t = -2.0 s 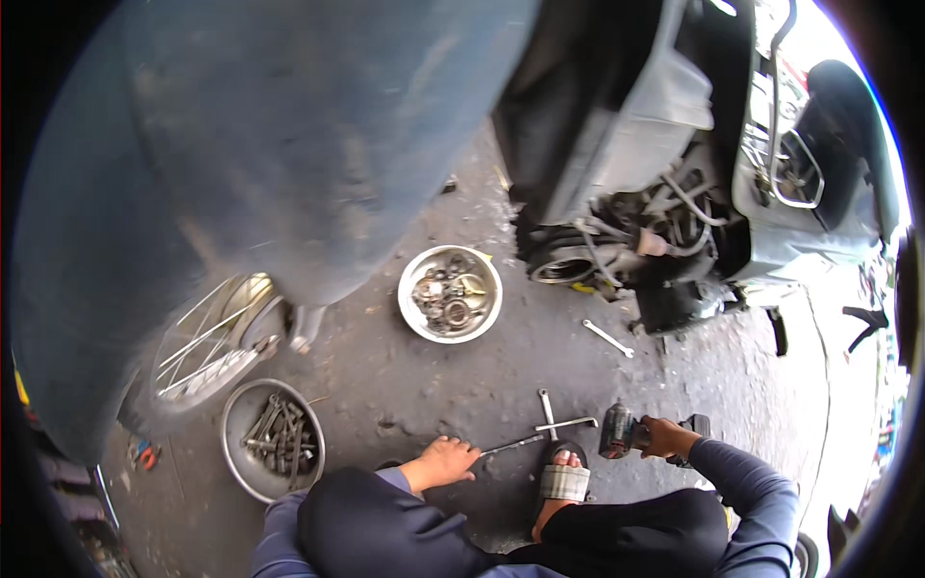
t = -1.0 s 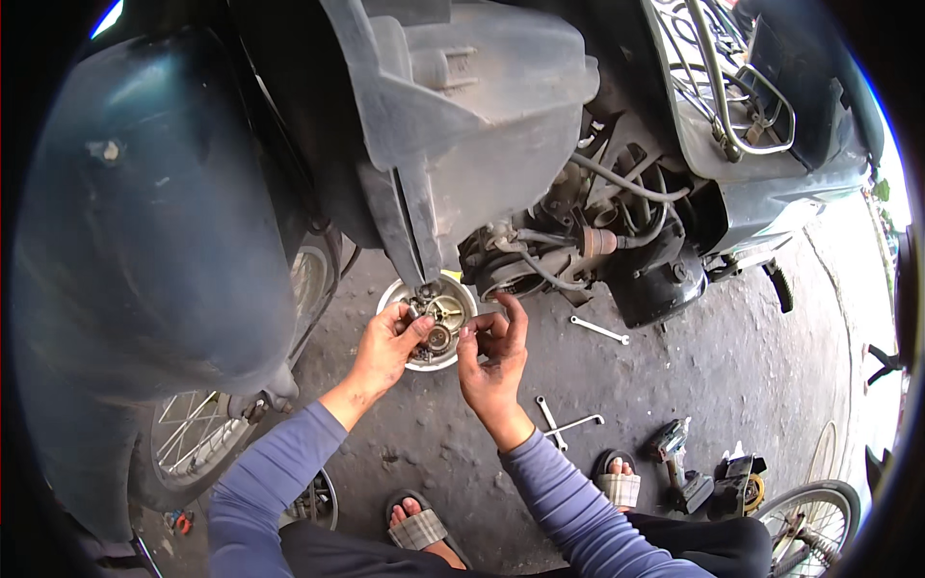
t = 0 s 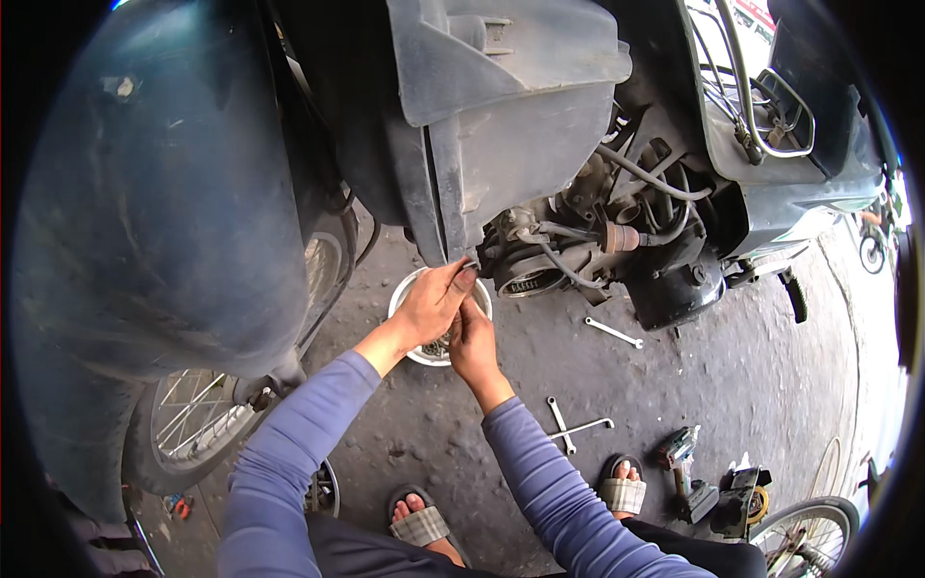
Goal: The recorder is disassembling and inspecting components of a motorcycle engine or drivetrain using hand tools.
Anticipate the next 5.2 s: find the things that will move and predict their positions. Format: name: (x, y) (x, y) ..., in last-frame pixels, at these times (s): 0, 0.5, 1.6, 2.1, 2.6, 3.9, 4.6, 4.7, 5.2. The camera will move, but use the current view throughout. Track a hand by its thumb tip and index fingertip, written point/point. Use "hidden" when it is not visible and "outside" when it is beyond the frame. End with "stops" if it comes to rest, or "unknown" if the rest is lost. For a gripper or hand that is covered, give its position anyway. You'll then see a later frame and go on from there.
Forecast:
long L-shaped socket wrench: (465, 282) (475, 277) hidden (468, 298) (479, 255) (456, 259) (454, 298) (472, 298) (460, 300)
left hand: (481, 273)/(470, 282) (481, 283)/(477, 273) (465, 230)/(461, 206) (460, 223)/(456, 245) (469, 267)/(472, 243) (448, 252)/(451, 241) (463, 295)/(455, 291) (468, 304)/(465, 286) (458, 288)/(467, 266)
right hand: (454, 311)/(451, 304) (436, 311)/(434, 305) (410, 237)/(418, 231) (466, 325)/(460, 353) (422, 252)/(424, 241) (426, 271)/(426, 279) (434, 324)/(435, 315) (432, 293)/(435, 277) (422, 264)/(430, 251)

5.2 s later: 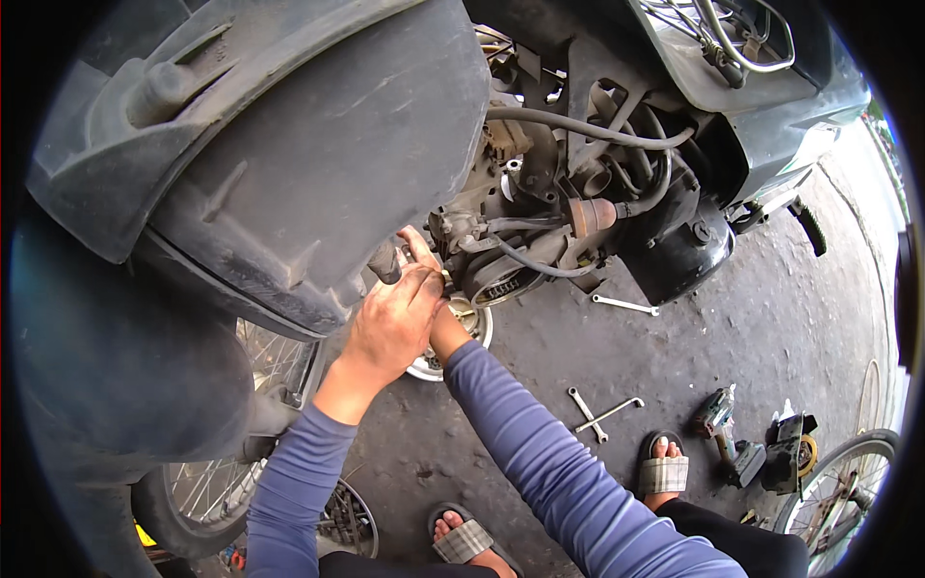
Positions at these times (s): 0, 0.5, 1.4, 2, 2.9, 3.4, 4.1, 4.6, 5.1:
long L-shaped socket wrench: (441, 316) (419, 327) (433, 281) (448, 261) (427, 261) (412, 281) (388, 315) stops
left hand: (436, 305)/(439, 279) (405, 260)/(418, 283) (414, 234)/(418, 244) (434, 281)/(427, 257) (424, 261)/(420, 246) (413, 252)/(425, 258) (313, 353)/(330, 324) (296, 327)/(328, 334) (344, 366)/(328, 345)
right hand: (403, 282)/(408, 266) (442, 383)/(443, 404) (463, 359)/(458, 404) (396, 289)/(398, 277) (393, 274)/(393, 267) (379, 325)/(401, 316) (434, 295)/(426, 310) (417, 301)/(403, 305) (387, 314)/(373, 311)

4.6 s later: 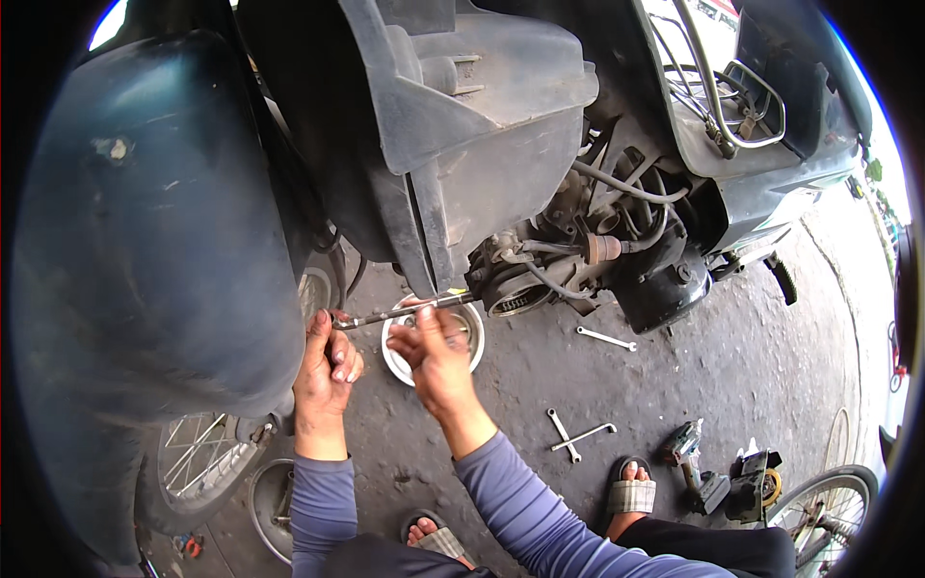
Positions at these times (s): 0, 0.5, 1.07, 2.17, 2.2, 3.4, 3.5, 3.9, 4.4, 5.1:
long L-shaped socket wrench: (405, 311) (405, 313) hidden (444, 296) (444, 296) (455, 282) (458, 278) hidden hidden hidden
left hand: (315, 313)/(343, 324) (357, 356)/(343, 335) (450, 307)/(439, 291) (449, 308)/(444, 296) (447, 308)/(442, 295) (453, 289)/(447, 262) (454, 290)/(448, 268) (424, 264)/(415, 250) (434, 248)/(430, 228) (443, 260)/(439, 232)
right hand: (434, 305)/(419, 308) (407, 312)/(393, 308) (396, 314)/(398, 294) (389, 332)/(385, 325) (387, 335)/(383, 327) (384, 315)/(386, 287) (388, 311)/(390, 282) (370, 301)/(371, 273) (382, 282)/(383, 259) (404, 273)/(398, 253)

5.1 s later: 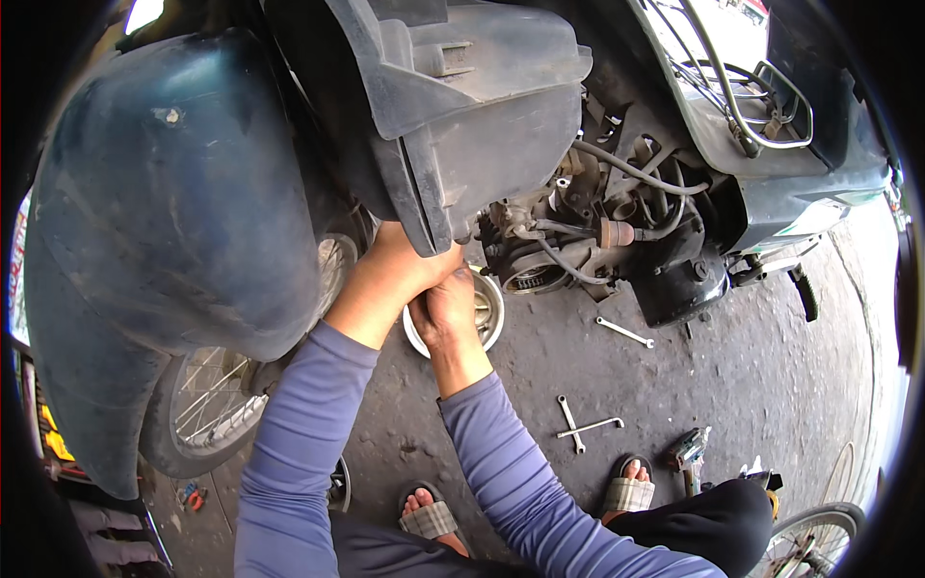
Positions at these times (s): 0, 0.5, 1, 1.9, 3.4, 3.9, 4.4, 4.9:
long L-shaped socket wrench: hidden hidden hidden (416, 263) (474, 316) (582, 471) (557, 442) (527, 447)
left hand: (465, 235)/(464, 208) (465, 248)/(456, 228) (472, 241)/(466, 223) (374, 291)/(361, 295) (485, 233)/(490, 232) (476, 222)/(476, 218) (477, 220)/(478, 202) (481, 219)/(480, 211)
right hand: (426, 245)/(423, 225) (424, 264)/(418, 254) (424, 264)/(419, 249) (426, 253)/(419, 256) (525, 340)/(507, 297) (622, 476)/(637, 469) (601, 461)/(596, 447) (606, 433)/(599, 413)

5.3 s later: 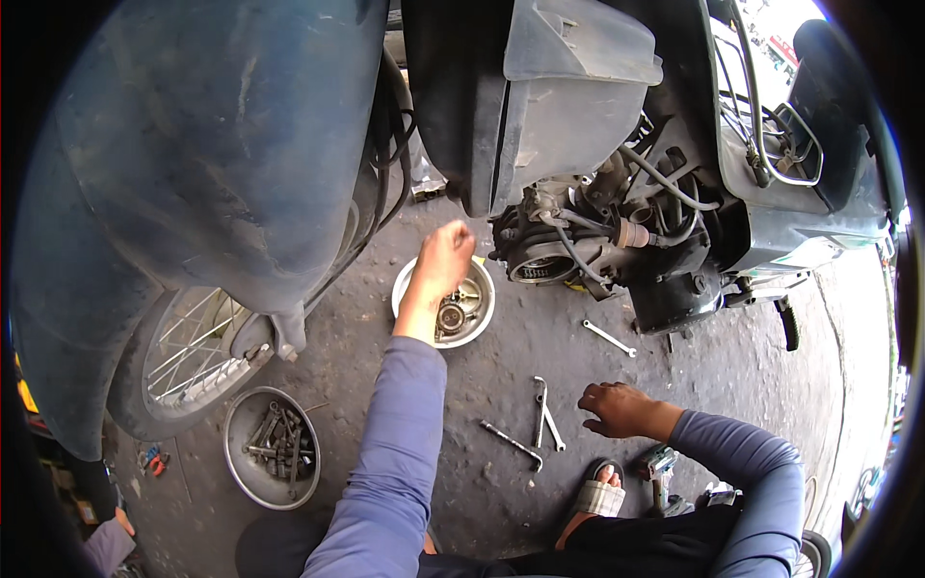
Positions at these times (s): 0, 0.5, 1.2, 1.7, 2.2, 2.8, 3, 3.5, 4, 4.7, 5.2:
left hand: (473, 236)/(472, 236) (487, 243)/(491, 253) (466, 251)/(459, 256) (508, 209)/(500, 198) (498, 208)/(496, 196) (456, 244)/(453, 245) (452, 270)/(444, 278) (477, 183)/(472, 176) (468, 234)/(460, 241) (515, 228)/(494, 208) (472, 225)/(477, 215)
right hand: (588, 425)/(584, 406) (591, 421)/(589, 404) (599, 425)/(596, 407) (597, 422)/(597, 405) (430, 388)/(423, 378) (433, 355)/(434, 345) (465, 321)/(470, 311) (499, 394)/(495, 382) (616, 362)/(612, 350) (598, 403)/(598, 392) (559, 455)/(553, 445)

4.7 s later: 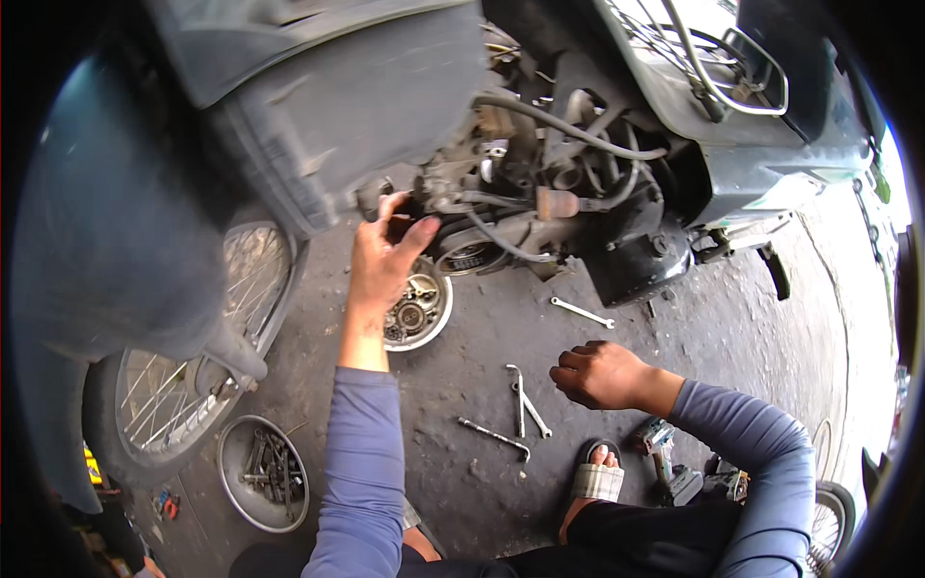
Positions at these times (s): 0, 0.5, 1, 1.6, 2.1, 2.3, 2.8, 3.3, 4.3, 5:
short L-shaped socket wrench: (520, 400) (520, 400) (520, 400) (520, 400) (520, 400) (520, 400) (511, 396) (532, 323) (506, 329) (557, 295)
left hand: (434, 219)/(418, 201) (401, 223)/(406, 211) (402, 215)/(409, 206) (408, 215)/(415, 207) (403, 249)/(406, 244) (408, 271)/(408, 264) (432, 257)/(430, 239) (429, 253)/(425, 243) (429, 230)/(421, 217) (419, 234)/(415, 217)
right hand: (571, 388)/(570, 376) (546, 442)/(539, 432) (544, 412)/(538, 403) (567, 359)/(569, 350) (578, 354)/(583, 348) (545, 374)/(557, 365) (524, 411)/(535, 404) (557, 339)/(552, 349) (535, 337)/(531, 323) (546, 316)/(550, 333)

